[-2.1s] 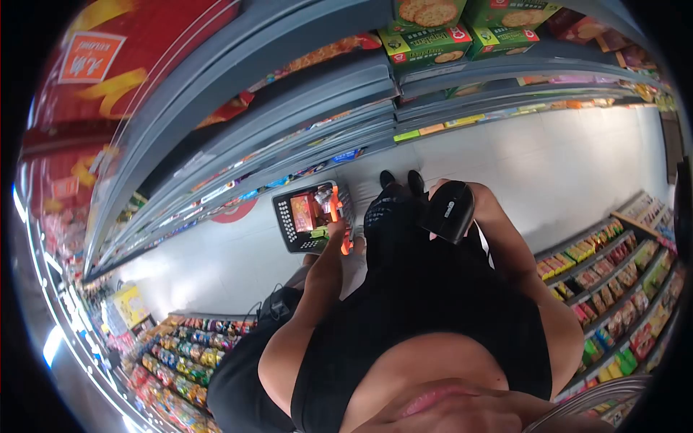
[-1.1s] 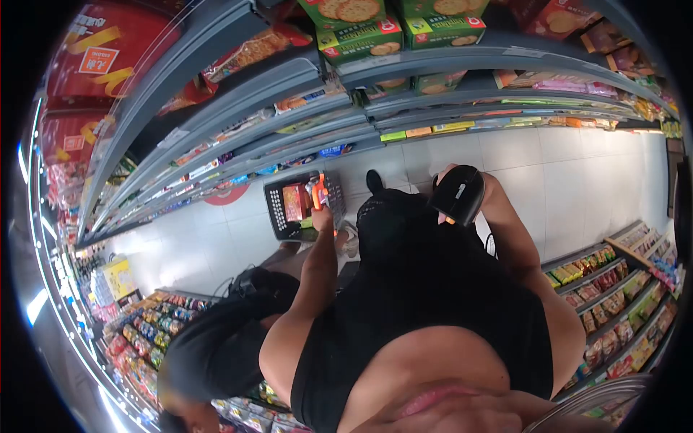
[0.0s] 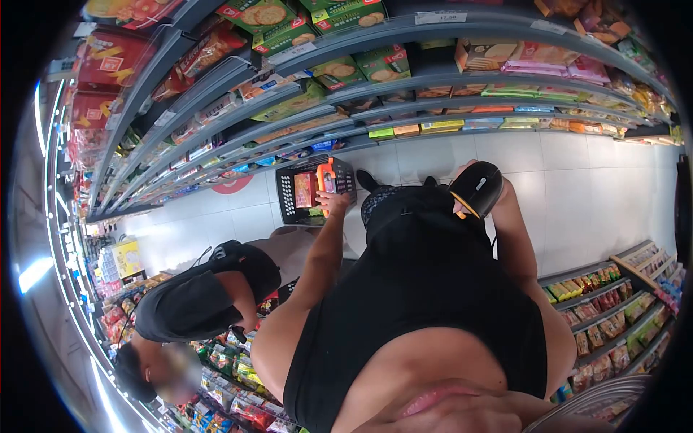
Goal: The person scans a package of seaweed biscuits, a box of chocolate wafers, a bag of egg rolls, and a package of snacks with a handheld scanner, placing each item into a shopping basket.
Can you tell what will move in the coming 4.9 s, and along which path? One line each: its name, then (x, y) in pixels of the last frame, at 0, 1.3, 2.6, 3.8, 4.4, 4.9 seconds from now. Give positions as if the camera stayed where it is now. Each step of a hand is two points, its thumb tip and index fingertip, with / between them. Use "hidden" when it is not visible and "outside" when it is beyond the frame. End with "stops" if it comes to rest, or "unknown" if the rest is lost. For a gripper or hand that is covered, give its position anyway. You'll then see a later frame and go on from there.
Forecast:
black handheld barcode scanner: (476, 187) (459, 169) (452, 177) (449, 167) (487, 191) (440, 185)
white and blue biscuit package: (271, 84) (271, 84) (272, 81) (333, 160) (369, 128) (340, 142)
left hand: (348, 192)/(315, 193) (247, 69)/(261, 73) (238, 75)/(254, 76) (312, 184)/(329, 138) (355, 137)/(378, 101) (353, 142)/(347, 125)
right hand: (483, 212)/(458, 184) (461, 201)/(443, 166) (456, 210)/(435, 177) (461, 201)/(432, 168) (486, 222)/(472, 182) (445, 216)/(430, 181)

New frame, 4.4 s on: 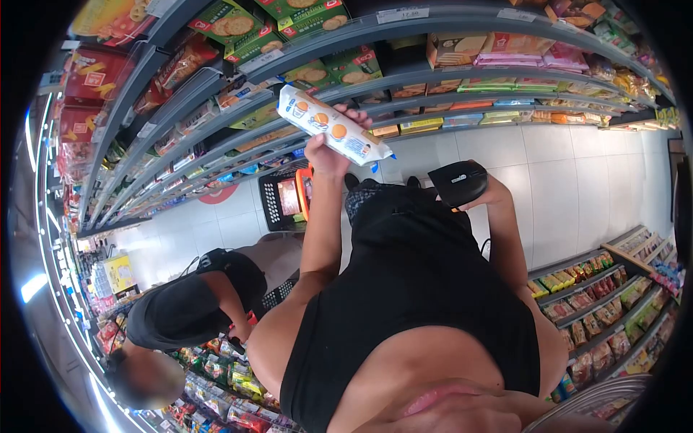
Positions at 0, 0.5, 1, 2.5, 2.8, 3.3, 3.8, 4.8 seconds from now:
black handheld barcode scanner: (459, 183) (411, 180) (360, 174) (298, 167) (304, 166) (309, 156) (320, 163) (298, 152)
white and blue biscuit package: (334, 128) (313, 145) (290, 154) (279, 149) (278, 150) (282, 141) (281, 143) (272, 140)
left hand: (320, 137)/(343, 101) (322, 143)/(317, 128) (286, 147)/(285, 137) (265, 134)/(278, 127) (263, 133)/(277, 128) (257, 126)/(277, 120) (252, 125)/(275, 116) (246, 143)/(259, 133)
right hand: (460, 214)/(443, 175) (417, 210)/(401, 177) (364, 201)/(353, 174) (294, 194)/(292, 168) (301, 193)/(296, 166) (306, 184)/(301, 157) (314, 187)/(312, 165) (292, 170)/(300, 167)

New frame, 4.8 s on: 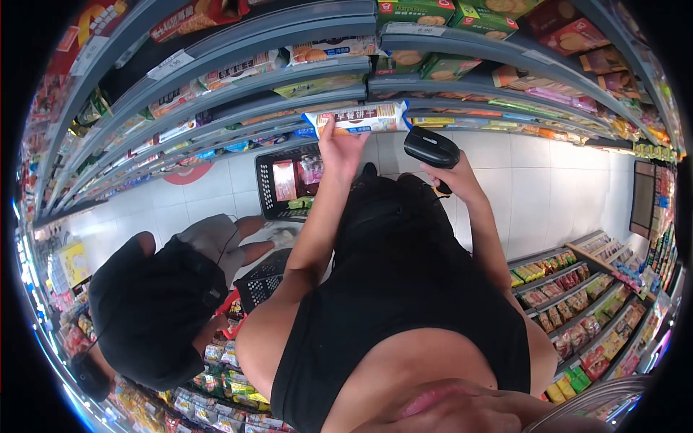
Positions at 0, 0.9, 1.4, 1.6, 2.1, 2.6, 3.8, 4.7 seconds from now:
black handheld barcode scanner: (432, 147) (425, 151) (435, 154) (430, 154) (429, 150) (435, 147) (440, 133) (473, 151)
white and blue biscuit package: (357, 119) (352, 131) (361, 140) (367, 142) (366, 133) (371, 133) (366, 99) (386, 107)
left hand: (331, 116)/(342, 107) (319, 118)/(345, 107) (335, 109)/(378, 107) (342, 111)/(383, 112) (345, 105)/(377, 106) (358, 117)/(385, 106) (342, 83)/(348, 86) (356, 96)/(368, 93)
right hand: (423, 167)/(426, 164) (419, 171)/(422, 162) (428, 174)/(430, 166) (424, 174)/(428, 167) (424, 172)/(426, 165) (428, 167)/(432, 159) (430, 152)/(432, 142) (462, 168)/(463, 161)

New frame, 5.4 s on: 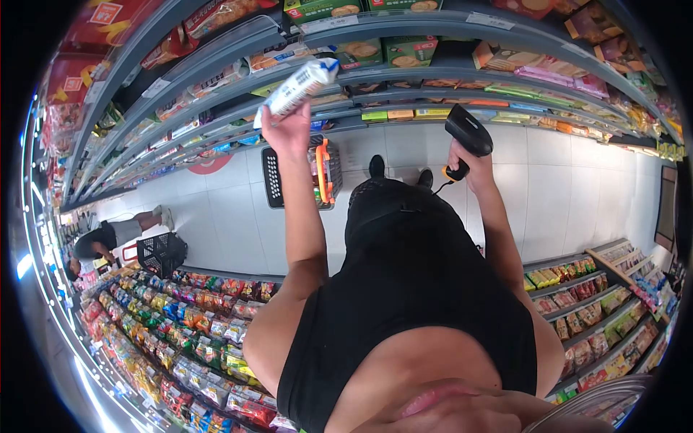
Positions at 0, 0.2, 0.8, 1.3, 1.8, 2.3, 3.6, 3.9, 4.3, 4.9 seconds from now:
black handheld barcode scanner: (468, 132) (471, 132) (484, 137) (484, 136) (480, 133) (476, 133) (460, 131) stops
white and blue biscuit package: (296, 91) (263, 82) (253, 60) (255, 57) (263, 60) (268, 59) (276, 57) (279, 57) (273, 56) (281, 56)
left hand: (262, 108)/(278, 89) (230, 100)/(248, 84) (230, 63)/(236, 59) (235, 62)/(228, 63) (241, 53)/(230, 56) (238, 49)/(229, 51) (247, 56)/(228, 55) (248, 53)/(230, 53) (247, 55)/(233, 53) (271, 109)/(259, 107)
right hand: (453, 146)/(454, 146) (457, 147)/(456, 146) (469, 150)/(469, 148) (470, 148)/(470, 147) (466, 145)/(466, 144) (463, 146)/(464, 145) (448, 145)/(451, 145) stops

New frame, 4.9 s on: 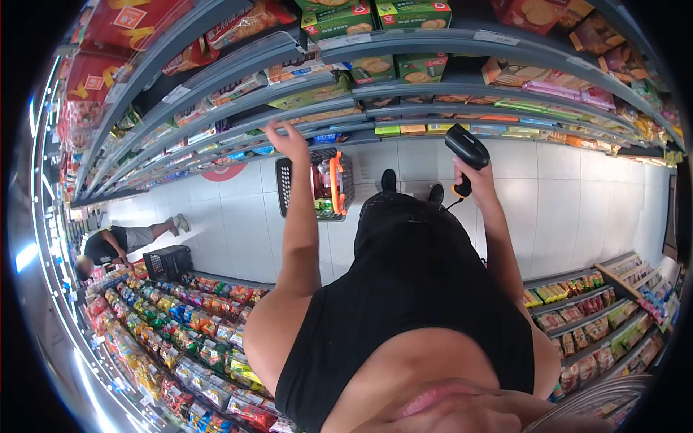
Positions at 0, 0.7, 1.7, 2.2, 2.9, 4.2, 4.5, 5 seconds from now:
black handheld barcode scanner: (467, 147) (443, 143) (437, 144) (489, 158) (556, 209) (629, 195) (638, 201) (654, 220)
black shopping basket with orange handle: (317, 185) (311, 184) (311, 179) (323, 182) (439, 211) (485, 164) (531, 167) (632, 209)
left hand: (288, 121)/(276, 119) (343, 193)/(341, 196) (345, 192)/(342, 196) (339, 201)/(338, 203) (426, 230)/(434, 211) (506, 150)/(499, 148) (536, 158)/(530, 154) (623, 209)/(620, 202)
right hand: (455, 161)/(456, 160) (433, 158)/(437, 160) (424, 158)/(428, 158) (476, 169)/(478, 171) (545, 216)/(545, 217) (625, 196)/(625, 197) (636, 202)/(635, 203) (653, 222)/(651, 222)

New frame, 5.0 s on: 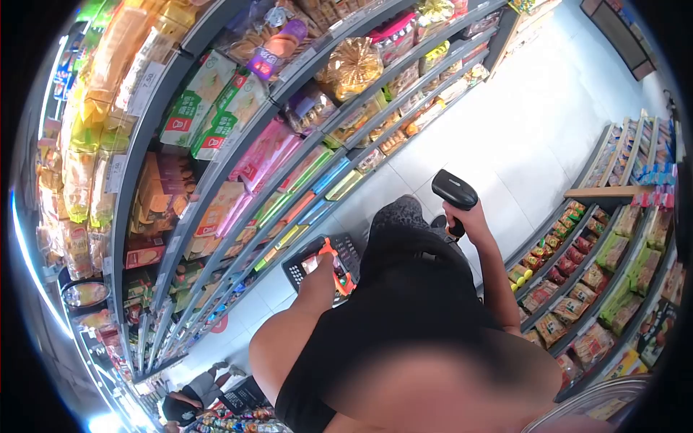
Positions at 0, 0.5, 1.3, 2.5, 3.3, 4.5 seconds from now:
black handheld barcode scanner: (455, 191) (502, 134) (466, 27) outside outside (558, 1)
black shopping basket with orange handle: (322, 268) (378, 203) (411, 151) (488, 119) (564, 36) (564, 36)
left hand: (340, 261)/(341, 249) (389, 216)/(386, 211) (431, 153)/(424, 154) (488, 110)/(478, 110) outside outside
right hand: (444, 205)/(447, 203) (494, 145)/(498, 146) (470, 33)/(476, 39) (538, 1)/(535, 0) (550, 2)/(548, 2) (561, 7)/(559, 7)

